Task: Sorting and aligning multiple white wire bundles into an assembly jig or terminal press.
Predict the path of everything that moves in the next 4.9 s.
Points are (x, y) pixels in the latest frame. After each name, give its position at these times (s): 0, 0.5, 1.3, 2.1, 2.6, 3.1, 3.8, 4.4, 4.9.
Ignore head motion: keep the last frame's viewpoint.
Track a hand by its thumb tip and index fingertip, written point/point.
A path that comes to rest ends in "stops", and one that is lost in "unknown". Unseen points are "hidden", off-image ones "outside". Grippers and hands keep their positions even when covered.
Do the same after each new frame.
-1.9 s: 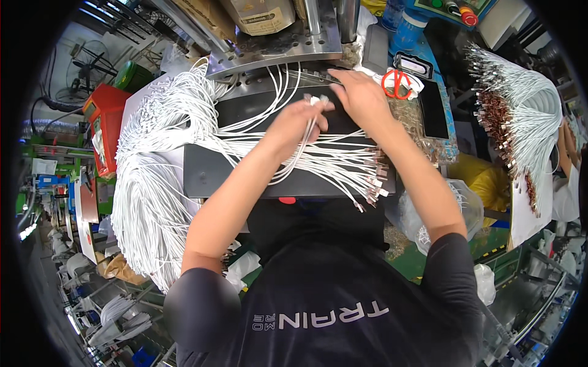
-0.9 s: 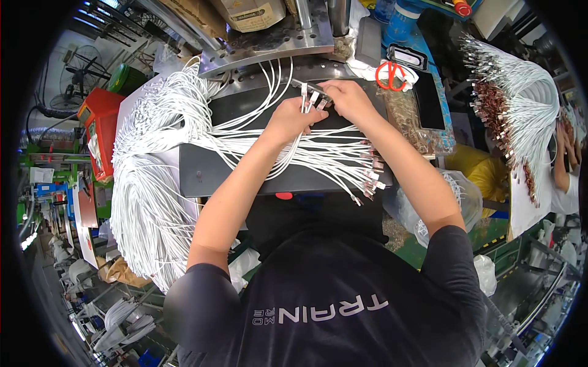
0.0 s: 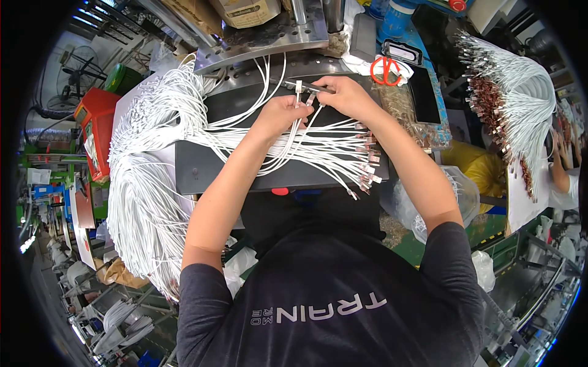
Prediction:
metal jig bar: hidden hidden hidden hidden (279, 41) (300, 75) stops
set of four white cables: (261, 95) (261, 95) (261, 95) (250, 67) (135, 140) hidden hidden hidden hidden
set of four white cables: (295, 133) (295, 131) (296, 134) (301, 142) (301, 142) (302, 129) (273, 74) (265, 81) (264, 86)
white plastic runner: hidden hidden hidden hidden (267, 52) (298, 86) stops
left hand: (312, 105)/(309, 111) (303, 105)/(299, 112) (292, 106)/(293, 115) (264, 64)/(272, 72) (137, 114)/(144, 121) (311, 152)/(307, 139) (281, 47)/(276, 55) (265, 48)/(258, 30) (263, 59)/(259, 48)
right hand: (318, 96)/(315, 87) (319, 99)/(321, 90) (319, 102)/(322, 95) (285, 9)/(288, 6) (287, 37)/(293, 30) (337, 99)/(335, 89) (295, 13)/(303, 8) (268, 49)/(271, 31) (299, 57)/(300, 42)

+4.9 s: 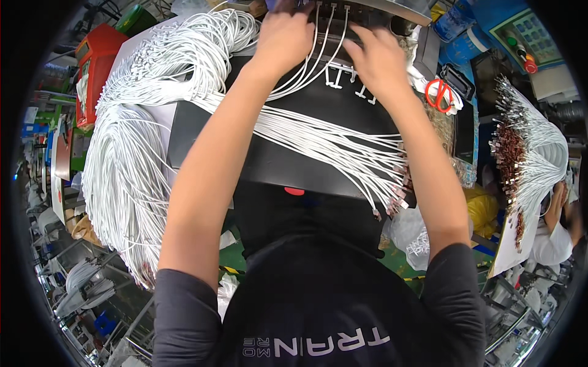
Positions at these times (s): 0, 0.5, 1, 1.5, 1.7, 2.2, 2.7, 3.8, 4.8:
set of four white cables: hidden hidden hidden hidden hidden hidden (328, 113) (309, 103) (322, 119)
white plastic runner: (349, 81) (349, 81) (349, 81) (349, 81) (349, 81) (441, 115) (443, 214) hidden hidden
left hand: (311, 32)/(308, 19) (222, 181)/(235, 182) (236, 173)/(251, 179) (238, 172)/(262, 181) (268, 193)/(281, 202) (331, 151)/(336, 113) (264, 107)/(254, 103) (302, 99)/(286, 104) (334, 73)/(340, 81)
right hand: (354, 45)/(360, 29) (374, 224)/(374, 224) (392, 223)/(395, 212) (360, 205)/(351, 203) (338, 242)/(320, 226) (460, 132)/(461, 122) (441, 218)/(440, 217) (332, 120)/(334, 111) (369, 109)/(371, 98)

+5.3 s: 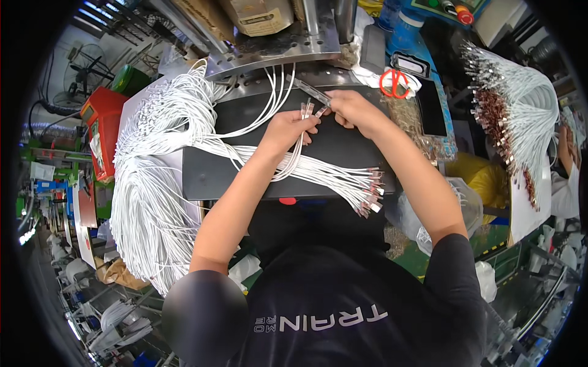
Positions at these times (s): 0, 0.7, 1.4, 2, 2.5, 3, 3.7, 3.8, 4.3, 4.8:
metal jig bar: (312, 92) (312, 97) (311, 104) (319, 104) (320, 103) (315, 113) (315, 113) (315, 113) (315, 113) (279, 74)
set of four white cables: (275, 99) (275, 99) (275, 99) (275, 99) (275, 99) (275, 99) (269, 92) (256, 76) hidden hidden
set of four white cables: (298, 149) (300, 151) (301, 149) (302, 150) (303, 148) (311, 155) (311, 155) (311, 155) (311, 155) (287, 124)
white plastic runner: hidden hidden hidden hidden hidden hidden hidden hidden (302, 88) (312, 95)
left hand: (316, 121)/(318, 124) (319, 120)/(322, 122) (312, 117)/(316, 124) (306, 120)/(307, 127) (295, 120)/(299, 127) (287, 106)/(282, 112) (273, 87)/(279, 93) (241, 86)/(253, 90) (249, 137)/(249, 133) (306, 140)/(298, 141)
right hand: (328, 108)/(321, 104) (330, 101)/(319, 99) (324, 115)/(320, 106) (323, 121)/(324, 110) (327, 123)/(325, 113) (330, 96)/(334, 87) (295, 19)/(299, 17) (295, 21)/(299, 18) (327, 76)/(329, 65) (318, 72)/(318, 64)

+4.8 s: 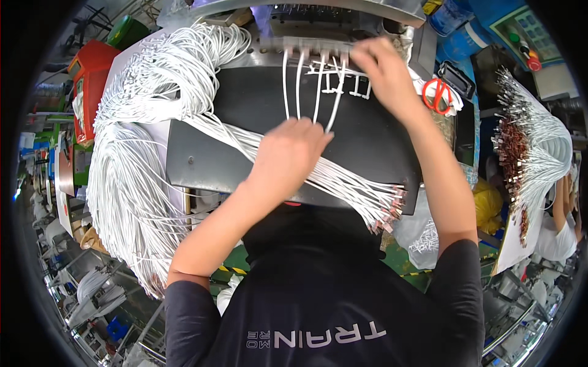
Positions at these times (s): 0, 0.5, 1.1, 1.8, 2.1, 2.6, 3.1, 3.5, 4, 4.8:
metal jig bar: (336, 62) (351, 70) stops
set of four white cables: (308, 110) (308, 38) (299, 71) (313, 58) (320, 43) (306, 36) (303, 37) (302, 66) (309, 76) (309, 76)
left hand: (328, 135)/(318, 135) (332, 48)/(315, 54) (297, 25)/(297, 1) (321, 18)/(322, 2) (333, 14)/(333, 1) (324, 24)/(329, 6) (329, 15)/(328, 3) (297, 24)/(295, 5) (295, 35)/(293, 23) (214, 189)/(220, 186)
right hand: (358, 56)/(359, 45) outside (308, 25)/(313, 2) (341, 26)/(343, 11) outside outside outside (315, 28)/(322, 6) (337, 30)/(341, 16) (387, 210)/(381, 202)

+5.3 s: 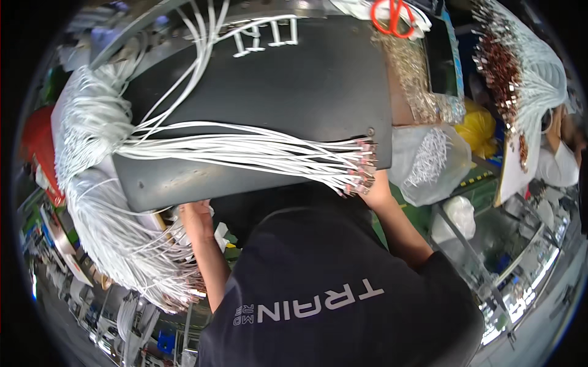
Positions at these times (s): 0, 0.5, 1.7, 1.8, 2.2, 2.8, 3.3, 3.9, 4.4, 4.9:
metal jig bar: (262, 18) (262, 18) (262, 18) (262, 18) (262, 18) (262, 18) (254, 38) (251, 33) (258, 39) (264, 33)
set of four white cables: hidden hidden (240, 81) (225, 83) (250, 74) (239, 128) (249, 113) (248, 114) (249, 112) (253, 110)
left hand: (183, 191)/(188, 183) (301, 158)/(295, 120) (183, 115)/(178, 119) (171, 103)/(170, 109) (216, 103)/(207, 113) (248, 62)/(262, 64) (252, 58)/(262, 59) (266, 64)/(273, 71) stops
right hand: (349, 174)/(349, 149) (331, 92)/(313, 75) (312, 83)/(296, 50) (287, 89)/(276, 66) (324, 61)/(305, 41) (299, 54)/(292, 39) (286, 51)/(268, 23) (280, 35)/(269, 28) (282, 49)/(268, 41) (276, 52)/(273, 37)

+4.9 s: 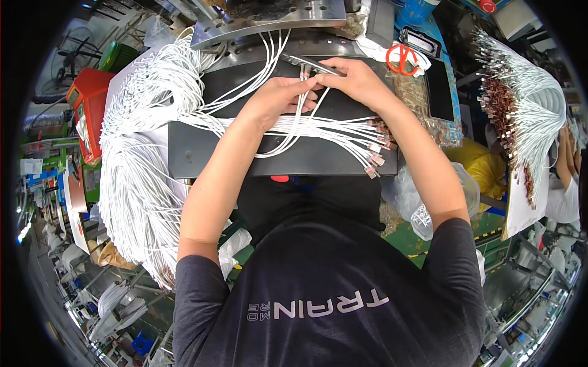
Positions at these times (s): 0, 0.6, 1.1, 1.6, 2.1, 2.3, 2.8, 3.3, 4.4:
metal jig bar: (314, 65) (316, 72) (317, 75) (323, 83) (323, 83) (323, 83) (323, 83) (284, 28) hidden
set of four white cables: (270, 64) (270, 64) (270, 64) (270, 64) (261, 37) (254, 37) hidden hidden hidden
set of four white cables: (299, 117) (301, 119) (302, 118) (307, 124) (307, 124) (307, 124) (307, 124) (279, 84) (280, 60)
left hand: (312, 82)/(318, 92) (311, 86)/(310, 97) (298, 88)/(296, 101) (299, 45)/(284, 43) (290, 35)/(280, 44) (285, 36)/(275, 43) (245, 104)/(250, 94) (294, 109)/(286, 108) (271, 23)/(266, 3)
right hand: (321, 79)/(320, 70) (321, 90)/(325, 75) (326, 92)/(325, 78) (333, 52)/(327, 42) outside outside (331, 38)/(329, 24) (315, 33)/(313, 23) (276, 26)/(282, 1)

